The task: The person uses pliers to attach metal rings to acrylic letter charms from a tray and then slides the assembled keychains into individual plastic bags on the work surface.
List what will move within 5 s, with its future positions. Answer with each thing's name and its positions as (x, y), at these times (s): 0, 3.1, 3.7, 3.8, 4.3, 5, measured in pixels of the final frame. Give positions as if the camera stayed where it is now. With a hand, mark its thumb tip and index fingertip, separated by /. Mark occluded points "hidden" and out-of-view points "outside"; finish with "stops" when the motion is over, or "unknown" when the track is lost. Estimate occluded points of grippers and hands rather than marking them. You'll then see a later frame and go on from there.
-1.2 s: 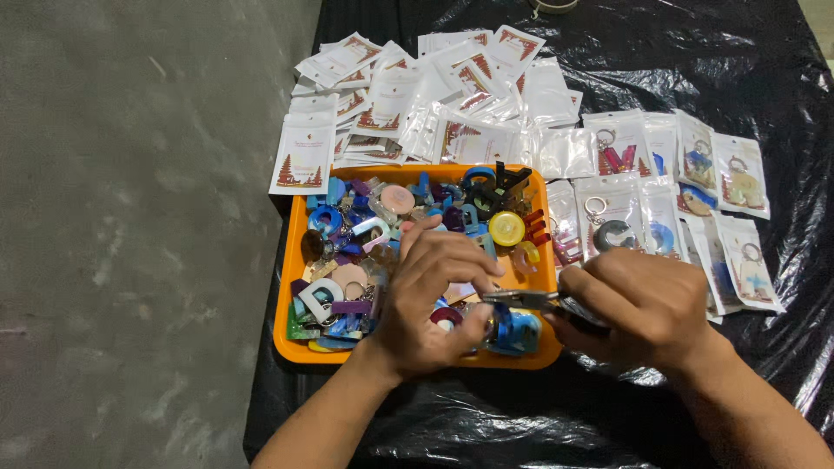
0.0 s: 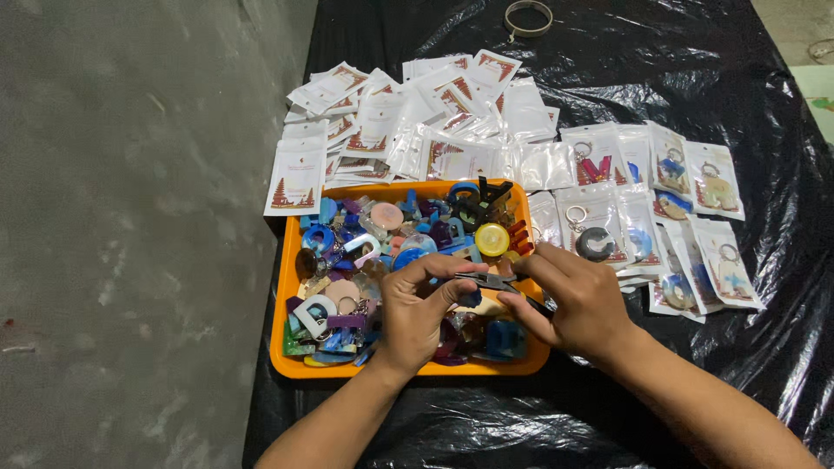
black-handled pliers: (511, 289) (518, 268) (517, 268) (518, 268) (520, 276) (575, 284)
round blue and white charm keychain: (468, 294) (478, 263) (485, 272) (484, 272) (469, 278) (424, 250)
left hand: (480, 278)/(473, 264) (497, 166)/(511, 196) (487, 264)/(487, 243) (480, 261)/(480, 248) (482, 268)/(479, 264) (438, 236)/(432, 229)
right hand: (501, 294)/(515, 276) (515, 277)/(524, 272) (516, 277)/(532, 268) (516, 277)/(533, 267) (521, 282)/(539, 268) (574, 301)/(613, 301)

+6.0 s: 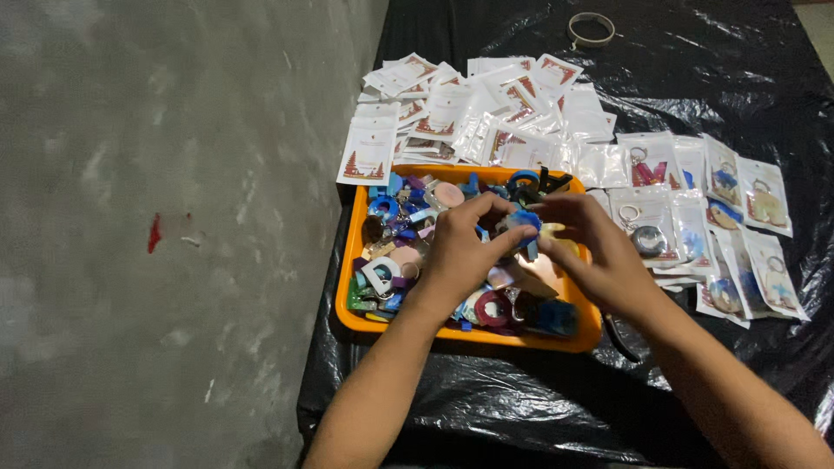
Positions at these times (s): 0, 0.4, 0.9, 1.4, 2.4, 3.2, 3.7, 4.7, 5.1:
round blue and white charm keychain: (521, 225) (464, 172) (492, 184) (579, 221) (570, 256) (561, 222) (550, 227) (514, 243) (514, 248)
small white printed plastic bag: (367, 152) (368, 148) (375, 139) (565, 180) (518, 238) (510, 228) (521, 230) (520, 241) (524, 241)
left hand: (529, 230)/(512, 215) (424, 186)/(407, 173) (419, 194)/(390, 168) (523, 225)/(528, 231) (545, 261)/(531, 189) (550, 252)/(533, 188) (559, 262)/(547, 194) (552, 259)/(550, 210) (552, 263)/(551, 213)
right hand: (540, 243)/(544, 207) (474, 165)/(469, 161) (506, 176)/(500, 169) (607, 159)/(570, 187) (547, 220)/(537, 237) (588, 195)/(584, 184) (575, 208)/(579, 197) (554, 257)/(517, 246) (530, 261)/(526, 262)

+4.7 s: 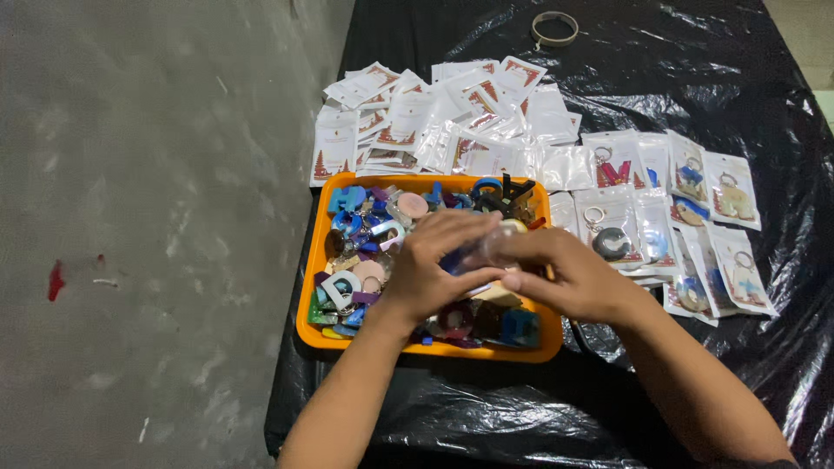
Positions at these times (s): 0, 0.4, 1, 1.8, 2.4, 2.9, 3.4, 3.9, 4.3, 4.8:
round blue and white charm keychain: (463, 259) (464, 265) (472, 283) (489, 289) (470, 285) (474, 290) (484, 260) (465, 246) (457, 238) (452, 230)
small white printed plastic bag: (477, 253) (480, 256) (480, 259) (487, 264) (478, 264) (483, 272) (499, 245) (490, 235) (487, 236) (484, 225)
left hand: (505, 272)/(499, 223) (506, 276)/(502, 226) (489, 234)/(476, 233) (475, 229)/(482, 236) (472, 222)/(465, 250) (476, 228)/(479, 249) (493, 281)/(478, 248) (472, 236)/(455, 214) (465, 220)/(452, 205) (477, 247)/(439, 174)
right hand: (497, 274)/(466, 262) (481, 276)/(479, 276) (502, 225)/(512, 206) (509, 223)/(494, 213) (510, 242)/(497, 218) (506, 244)/(504, 231) (534, 217)/(535, 214) (536, 241)/(518, 237) (517, 272)/(494, 248) (506, 270)/(483, 220)

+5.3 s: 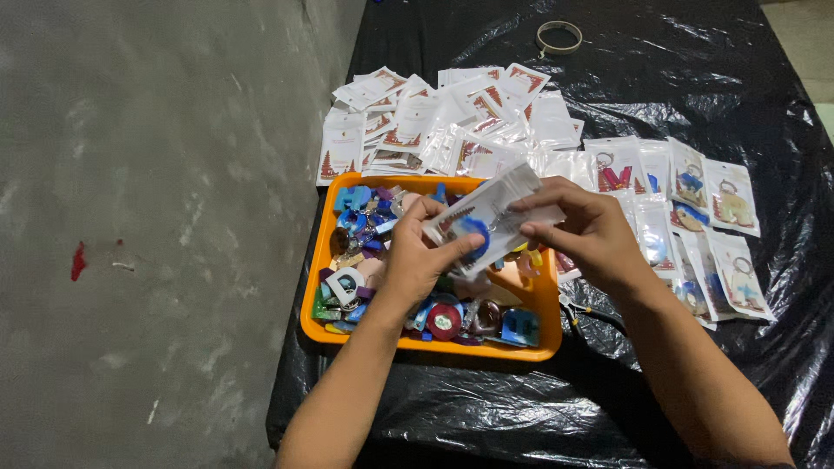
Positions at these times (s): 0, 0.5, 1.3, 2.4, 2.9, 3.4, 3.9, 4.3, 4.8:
round blue and white charm keychain: (469, 238) (498, 265) (500, 291) (768, 287) (758, 289) (746, 292) stops
small white printed plastic bag: (494, 219) (501, 239) (499, 265) (764, 269) (752, 258) (737, 279) stops
small light blue letter keychain: hidden hidden hidden hidden hidden hidden hidden (431, 205) (468, 224)
left hand: (491, 241)/(456, 222) (510, 258)/(491, 230) (460, 234)/(478, 249) (451, 227)/(477, 235) (406, 214)/(435, 216) (270, 204)/(284, 199) (284, 196)/(293, 192) (391, 201)/(391, 177) (452, 239)/(448, 222)
right hand: (521, 231)/(514, 204) (521, 212)/(518, 206) (514, 234)/(490, 223) (754, 259)/(756, 247) (731, 244)/(748, 234) (495, 182)/(492, 162) (404, 246)/(395, 224) (432, 219)/(425, 195) (469, 236)/(459, 210)

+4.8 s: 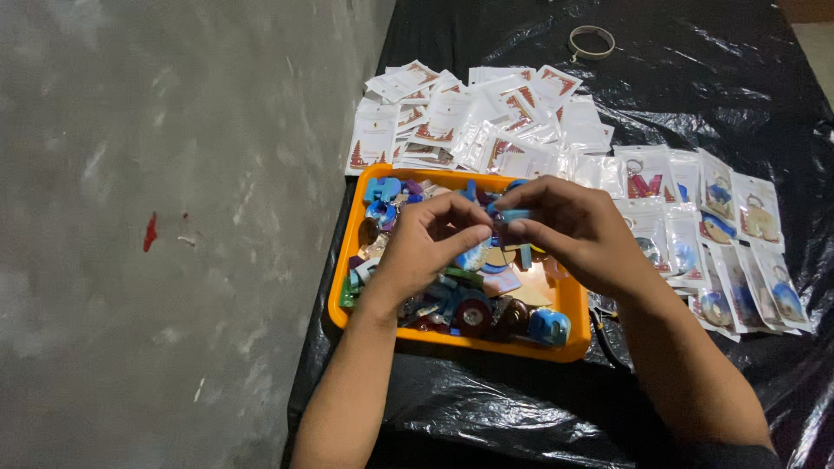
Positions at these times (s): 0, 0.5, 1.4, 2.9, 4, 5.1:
black-handled pliers: (602, 330) (602, 330) (602, 330) (608, 332) (579, 321) (572, 317)
small light blue letter keychain: (508, 218) (520, 232) (506, 241) (532, 260) (545, 283) (550, 278)
left hand: (490, 232)/(487, 215) (496, 233)/(493, 228) (498, 234)/(496, 225) (519, 254)/(517, 254) (531, 269)/(529, 278) (546, 274)/(535, 283)
right hand: (510, 229)/(500, 204) (527, 245)/(513, 221) (518, 240)/(510, 233) (606, 358)/(627, 314) (624, 345)/(559, 342) (595, 342)/(559, 340)

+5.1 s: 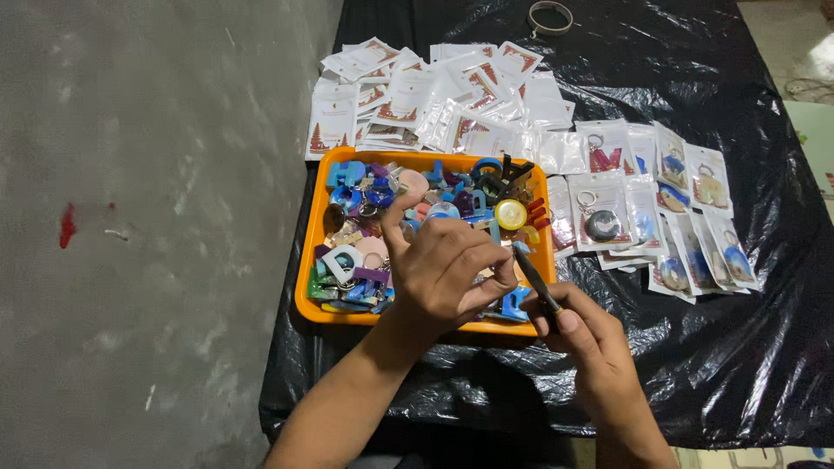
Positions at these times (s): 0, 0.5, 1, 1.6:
black-handled pliers: (540, 288) (543, 293) (554, 316) (555, 319)
small light blue letter keychain: (517, 251) (510, 266) (518, 298) (523, 299)
left hand: (512, 247)/(501, 256) (523, 267)/(524, 234) (527, 296)/(536, 282) (529, 297)/(538, 286)
right hand: (563, 311)/(529, 312) (573, 311)/(533, 317) (581, 332)/(547, 346) (592, 336)/(533, 331)

